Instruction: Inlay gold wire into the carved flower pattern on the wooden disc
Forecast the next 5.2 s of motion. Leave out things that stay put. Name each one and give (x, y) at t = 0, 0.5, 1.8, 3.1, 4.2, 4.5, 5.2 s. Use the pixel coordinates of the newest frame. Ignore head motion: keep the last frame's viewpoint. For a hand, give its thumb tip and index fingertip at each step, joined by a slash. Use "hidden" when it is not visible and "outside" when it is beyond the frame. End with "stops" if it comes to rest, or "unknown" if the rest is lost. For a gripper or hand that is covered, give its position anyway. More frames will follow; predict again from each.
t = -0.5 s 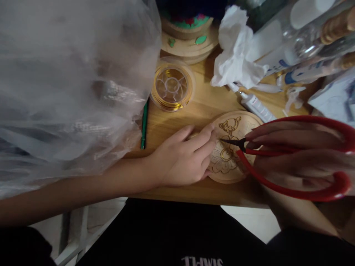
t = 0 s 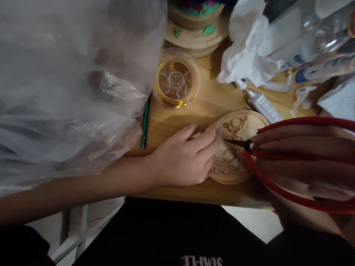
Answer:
red-handled scissors: hidden (334, 193) outside hidden (316, 168) stops
black tweezers: hidden (297, 166) (297, 154) hidden (266, 165) (285, 174) (262, 166)
left hand: (221, 170)/(217, 142) (215, 168)/(219, 142) (215, 170)/(223, 147) (214, 158)/(227, 146) (213, 161)/(219, 147) (213, 167)/(221, 148) (213, 167)/(217, 151)

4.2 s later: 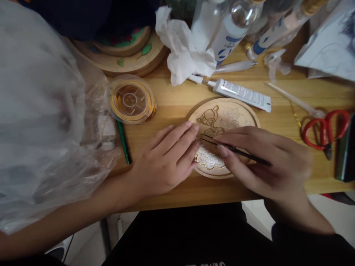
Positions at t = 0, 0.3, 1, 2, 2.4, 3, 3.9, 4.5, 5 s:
black tweezers: (237, 151) (254, 155) (234, 153) (235, 159) (233, 157) (233, 153) (234, 155) (228, 162) (240, 162)
right hand: (220, 151)/(212, 145) (220, 148)/(215, 142) (208, 143)/(207, 137) (212, 150)/(203, 141) (212, 149)/(204, 146) (213, 147)/(206, 146) (214, 149)/(210, 150) (212, 152)/(205, 157) (217, 149)/(214, 151)

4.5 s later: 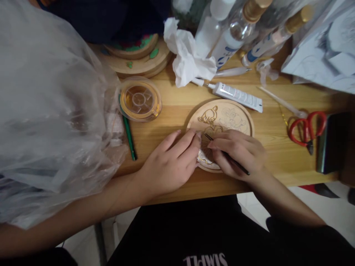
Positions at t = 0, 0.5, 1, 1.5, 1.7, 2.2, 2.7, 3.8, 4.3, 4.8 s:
black tweezers: (227, 155) (238, 155) (290, 129) (304, 116) (283, 116) (280, 131) (279, 129) (277, 131) (278, 165) (280, 158)
wooden disc with flower pattern: (220, 135) (220, 135) (220, 135) (220, 135) (220, 138) (233, 165) (230, 163) (231, 164) (213, 179) (212, 182)
left hand: (199, 158)/(201, 140) (200, 158)/(199, 143) (195, 158)/(200, 143) (199, 161)/(204, 136) (208, 165)/(205, 137) (217, 188)/(219, 165) (221, 190)/(212, 168) (209, 184)/(210, 176) (206, 156)/(196, 150) (217, 186)/(216, 165)
right hand: (212, 147)/(207, 151) (218, 144)/(216, 145) (265, 115)/(273, 114) (280, 110)/(283, 108) (264, 116)/(265, 111) (259, 141)/(254, 135) (253, 132)/(256, 129) (249, 133)/(253, 133) (264, 178)/(261, 178) (251, 165)/(246, 157)

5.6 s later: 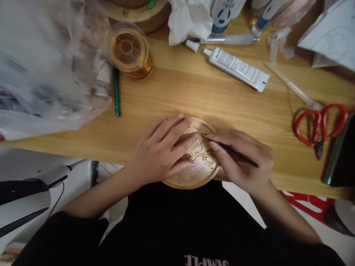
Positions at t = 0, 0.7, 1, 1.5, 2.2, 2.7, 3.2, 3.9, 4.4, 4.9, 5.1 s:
black tweezers: (232, 151) (255, 168) (267, 183) (217, 160) (207, 160) (207, 162) (204, 164) (229, 160) (218, 147) (216, 130) (218, 128)
wooden disc with flower pattern: (191, 153) (197, 164) (205, 158) (209, 152) (209, 148) stops
left hand: (194, 161)/(196, 136) (170, 151)/(181, 134) (168, 152)/(181, 128) (188, 158)/(186, 137) (190, 158)/(186, 135) (190, 158)/(187, 135) (190, 157)/(186, 135) (183, 155)/(189, 135) (191, 158)/(191, 137) stops
right hand: (212, 147)/(204, 141) (234, 153)/(237, 148) (243, 161)/(243, 157) (200, 154)/(200, 144) (195, 154)/(189, 145) (195, 155)/(187, 147) (195, 156)/(186, 149) (212, 154)/(206, 146) (203, 148)/(196, 140) (199, 140)/(191, 139) (203, 140)/(193, 136)

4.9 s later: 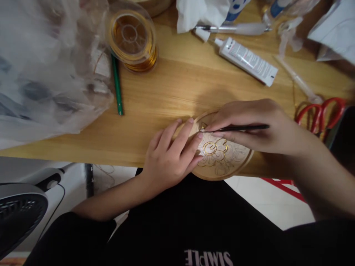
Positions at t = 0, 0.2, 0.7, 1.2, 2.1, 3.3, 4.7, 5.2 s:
black tweezers: (235, 129) (236, 126) (235, 137) (236, 136) (236, 137) (244, 135) (250, 132) (250, 130)
left hand: (202, 155)/(200, 135) (201, 154)/(200, 135) (199, 152)/(199, 136) (197, 152)/(199, 136) (197, 152)/(199, 135) (216, 171)/(202, 131) (213, 166)/(204, 129) (211, 163)/(205, 129)
right hand: (216, 139)/(207, 138) (219, 138)/(208, 135) (215, 142)/(211, 141) (216, 142)/(208, 142) (218, 142)/(209, 143) (222, 140)/(214, 139) (232, 140)/(223, 137) (231, 136)/(224, 135)

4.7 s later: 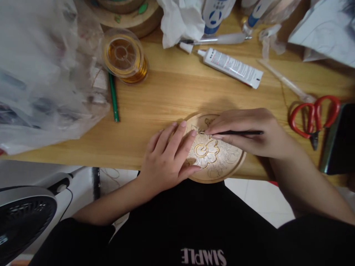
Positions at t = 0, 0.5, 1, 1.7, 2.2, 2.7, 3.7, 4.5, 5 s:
black tweezers: (232, 133) (232, 131) (231, 138) (222, 147) (210, 155) (222, 161) (280, 145) (272, 148) (271, 151)
left hand: (203, 168)/(194, 132) (202, 165)/(195, 132) (200, 164)/(194, 132) (197, 159)/(193, 132) (194, 159)/(192, 133) (193, 159)/(193, 133) (193, 157)/(198, 132) (194, 157)/(203, 132) (188, 154)/(193, 131)
right hand: (216, 141)/(208, 139) (216, 138)/(209, 137) (210, 141)/(204, 141) (205, 142)/(197, 140) (199, 145)/(194, 140) (209, 152)/(205, 147) (261, 134)/(261, 131) (258, 136)/(256, 135) (259, 140)/(252, 138)

